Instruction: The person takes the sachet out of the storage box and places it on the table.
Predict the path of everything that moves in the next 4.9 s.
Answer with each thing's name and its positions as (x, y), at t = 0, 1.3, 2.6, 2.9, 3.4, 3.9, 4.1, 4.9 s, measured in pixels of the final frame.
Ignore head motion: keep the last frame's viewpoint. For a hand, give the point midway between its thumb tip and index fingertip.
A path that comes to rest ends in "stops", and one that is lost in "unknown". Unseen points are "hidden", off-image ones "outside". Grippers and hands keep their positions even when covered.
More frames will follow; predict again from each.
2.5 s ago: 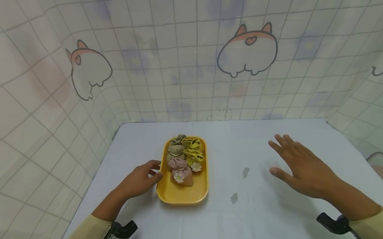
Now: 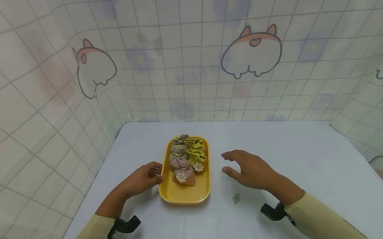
pink sachet with white flower: (183, 173) (183, 173) (183, 173) (183, 173) (183, 173) (183, 172) (183, 172) (191, 170)
right hand: (220, 162) (202, 165) (192, 164) (190, 163) (187, 164) (186, 164) (186, 164) (192, 159)

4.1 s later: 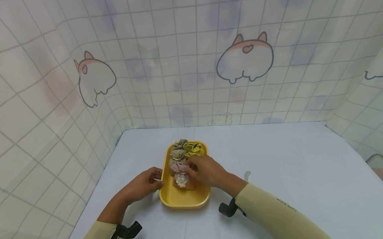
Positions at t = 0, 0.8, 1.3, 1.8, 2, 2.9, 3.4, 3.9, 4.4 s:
pink sachet with white flower: (183, 176) (190, 173) (197, 165) (206, 156) (211, 154) (233, 148) (247, 148) (257, 149) (266, 150)
right hand: (186, 168) (190, 163) (197, 153) (208, 145) (213, 142) (236, 137) (250, 136) (261, 137) (271, 138)

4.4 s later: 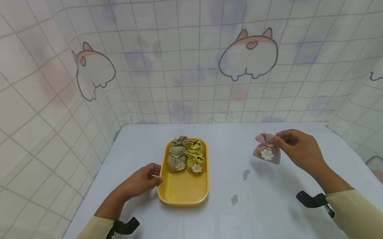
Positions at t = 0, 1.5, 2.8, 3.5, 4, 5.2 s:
pink sachet with white flower: (267, 149) (275, 159) stops
right hand: (272, 138) (272, 138) (232, 148) (219, 151) (214, 153) (203, 156)

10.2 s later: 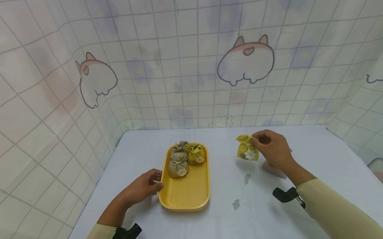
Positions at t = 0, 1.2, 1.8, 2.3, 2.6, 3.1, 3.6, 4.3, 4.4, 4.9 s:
right hand: (249, 138) (247, 140) (232, 142) (223, 145) (219, 146) (213, 146) (207, 147) (201, 148) stops

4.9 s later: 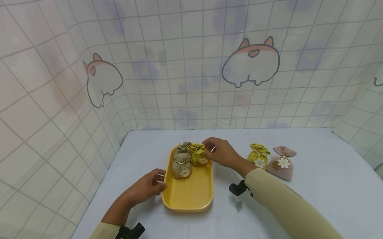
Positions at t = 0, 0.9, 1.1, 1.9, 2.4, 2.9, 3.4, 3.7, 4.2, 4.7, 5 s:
yellow sachet with white flower: (199, 155) (200, 156) (200, 156) (208, 146) (221, 147) (228, 150) (236, 155) (241, 157) (248, 160) (252, 170) (252, 170)
right hand: (202, 148) (201, 146) (201, 145) (209, 136) (222, 136) (231, 139) (240, 144) (245, 146) (251, 149) (257, 147) (250, 147)

